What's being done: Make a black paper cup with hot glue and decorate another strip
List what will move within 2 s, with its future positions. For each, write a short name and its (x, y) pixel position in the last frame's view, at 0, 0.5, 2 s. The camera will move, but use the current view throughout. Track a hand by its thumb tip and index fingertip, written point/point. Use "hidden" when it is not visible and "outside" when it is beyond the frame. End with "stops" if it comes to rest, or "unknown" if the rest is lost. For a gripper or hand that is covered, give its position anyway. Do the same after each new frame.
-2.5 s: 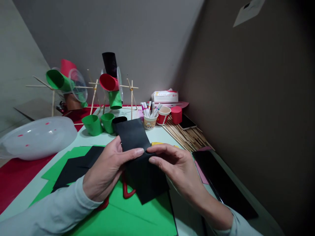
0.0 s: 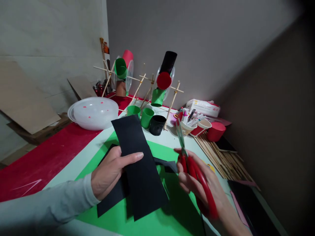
red-handled scissors: (190, 167) (171, 187) (169, 191)
left hand: (146, 152)/(145, 147) (147, 145)/(146, 143) (146, 148)/(146, 150)
right hand: (177, 167)/(176, 155) (173, 204)/(162, 177) (169, 202)/(160, 177)

